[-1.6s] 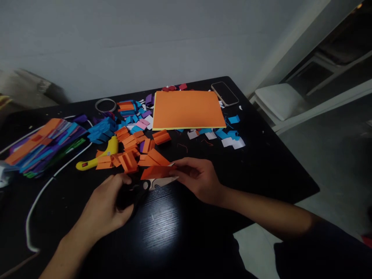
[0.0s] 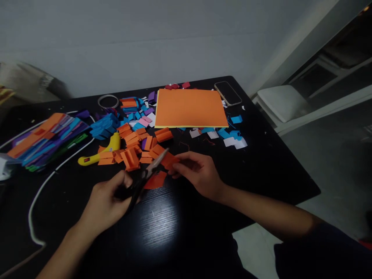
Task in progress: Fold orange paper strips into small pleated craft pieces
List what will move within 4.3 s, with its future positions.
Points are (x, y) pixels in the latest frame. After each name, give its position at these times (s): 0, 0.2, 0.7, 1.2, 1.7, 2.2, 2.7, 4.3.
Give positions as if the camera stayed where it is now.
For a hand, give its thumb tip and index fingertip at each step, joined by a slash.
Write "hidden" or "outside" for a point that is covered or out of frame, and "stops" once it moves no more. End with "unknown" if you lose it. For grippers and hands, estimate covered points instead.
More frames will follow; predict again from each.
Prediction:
black-handled scissors: (144, 177) (131, 166) (139, 170) (142, 169) (151, 179) (150, 178) (151, 180) (139, 162)
orange paper strip: (168, 160) (167, 157) (175, 161) (175, 145) (165, 161) (164, 159) (165, 160) (173, 161)
left hand: (138, 188)/(127, 192) (136, 182)/(120, 192) (140, 186)/(123, 189) (138, 186)/(124, 182) (139, 191)/(135, 184) (142, 192)/(136, 186) (142, 193)/(137, 188) (138, 178)/(123, 181)
right hand: (173, 167)/(172, 160) (173, 165)/(173, 160) (180, 156)/(178, 152) (178, 155)/(179, 144) (171, 170)/(176, 159) (172, 170)/(177, 160) (172, 171)/(176, 160) (172, 161)/(170, 152)

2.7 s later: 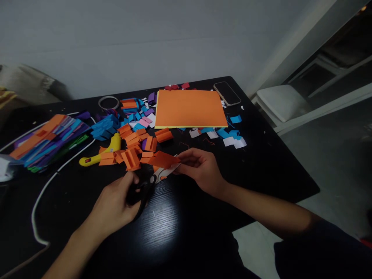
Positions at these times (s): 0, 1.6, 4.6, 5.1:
black-handled scissors: (151, 180) (136, 164) (145, 191) (145, 191)
orange paper strip: (164, 160) (172, 161) (181, 155) (181, 155)
left hand: (143, 192)/(137, 188) (138, 178)/(123, 181) unknown
right hand: (171, 170)/(176, 160) (172, 161)/(170, 151) unknown

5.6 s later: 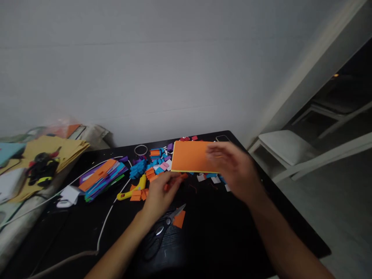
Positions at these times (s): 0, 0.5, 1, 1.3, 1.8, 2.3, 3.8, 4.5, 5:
orange paper strip: (183, 177) (164, 164) (164, 169) (163, 172) (161, 173) (161, 178) (144, 180) (136, 199) (132, 189)
creased orange paper piece: hidden hidden hidden hidden hidden hidden hidden (181, 189) (195, 192)
left hand: (180, 180)/(181, 179) (159, 172)/(160, 166) (163, 177)/(161, 167) (162, 177)/(161, 168) (160, 176)/(157, 171) (166, 180)/(163, 182) (142, 181)/(142, 188) (135, 200)/(135, 210) (129, 189)/(130, 199)
right hand: (197, 158)/(198, 150) (162, 167)/(165, 161) (163, 174)/(166, 166) (161, 176)/(165, 167) (159, 178)/(163, 169) (161, 179)/(163, 177) (161, 186)/(160, 182) (182, 187)/(181, 184) (195, 191)/(196, 192)

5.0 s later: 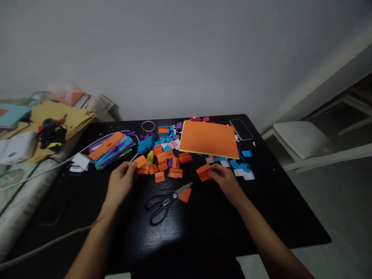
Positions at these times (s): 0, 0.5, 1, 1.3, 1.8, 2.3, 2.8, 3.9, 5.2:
orange paper strip: (140, 162) (146, 167) stops
creased orange paper piece: (204, 172) (192, 171) (195, 172) (192, 175) (188, 178) (185, 181) (183, 185) (183, 184) (198, 170)
creased orange paper piece: (176, 173) (176, 173) (178, 179) (175, 184) (168, 178) (174, 182) (183, 183) (184, 184) (199, 169)
left hand: (137, 162)/(138, 171) (168, 175)/(169, 175) (174, 179)/(175, 181) (179, 183)/(169, 192) (177, 179)/(163, 182) (174, 182)/(174, 182) (175, 187)/(184, 182) (181, 187)/(177, 179) (181, 186)/(181, 185)
right hand: (205, 171)/(204, 172) (193, 170)/(194, 172) (196, 170)/(197, 171) (192, 175)/(201, 173) (189, 175)/(192, 175) (186, 180)/(185, 175) (184, 184)/(183, 178) (185, 185)/(185, 180) (199, 169)/(204, 170)

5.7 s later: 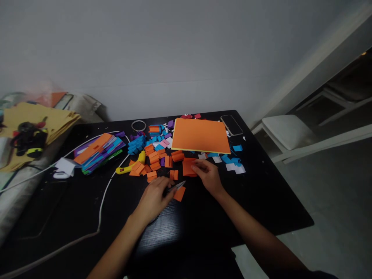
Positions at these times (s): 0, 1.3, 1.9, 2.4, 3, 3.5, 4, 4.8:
creased orange paper piece: (190, 167) (188, 169) (178, 178) (176, 183) (174, 189) (173, 191) (177, 193) (176, 190)
creased orange paper piece: (190, 167) (188, 169) (178, 178) (176, 183) (174, 189) (173, 191) (177, 193) (176, 190)
left hand: (173, 187)/(173, 187) (163, 173)/(165, 166) (173, 181)/(166, 174) (172, 181)/(165, 170) (174, 183)/(168, 172) (177, 189)/(172, 185) (173, 190)/(171, 190) (176, 189)/(173, 188)
right hand: (192, 166)/(192, 163) (190, 168)/(188, 165) (183, 180)/(180, 173) (181, 183)/(178, 179) (178, 187)/(177, 185) (177, 189)/(177, 186) (184, 191)/(182, 186) (179, 196)/(178, 186)

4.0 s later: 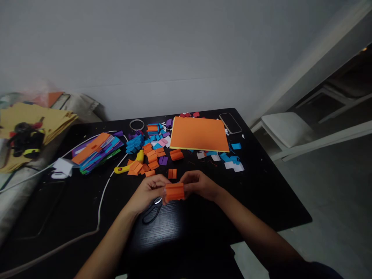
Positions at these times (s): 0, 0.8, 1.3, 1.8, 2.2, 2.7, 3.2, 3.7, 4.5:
small orange paper square: hidden hidden (178, 193) (179, 193) (180, 176) (180, 174) (175, 177) (171, 183) (175, 189)
creased orange paper piece: (175, 191) (175, 188) (162, 172) (160, 173) (165, 178) (171, 182) (172, 179) (171, 183) (175, 189)
creased orange paper piece: (175, 191) (175, 188) (162, 172) (160, 173) (165, 178) (171, 182) (172, 179) (171, 183) (175, 189)
left hand: (171, 189)/(170, 188) (175, 188)/(171, 187) (160, 171)/(157, 172) (160, 171)/(156, 172) (165, 176)/(161, 177) (171, 180)/(167, 181) (170, 178)/(163, 175) (172, 182)/(165, 178) (170, 188)/(169, 186)
right hand: (182, 189)/(180, 185) (177, 195)/(176, 185) (178, 195)/(182, 185) (179, 197)/(177, 190) (180, 172)/(179, 169) (181, 172)/(181, 170) (179, 173)/(177, 172) (174, 182)/(176, 177) (179, 185)/(177, 181)

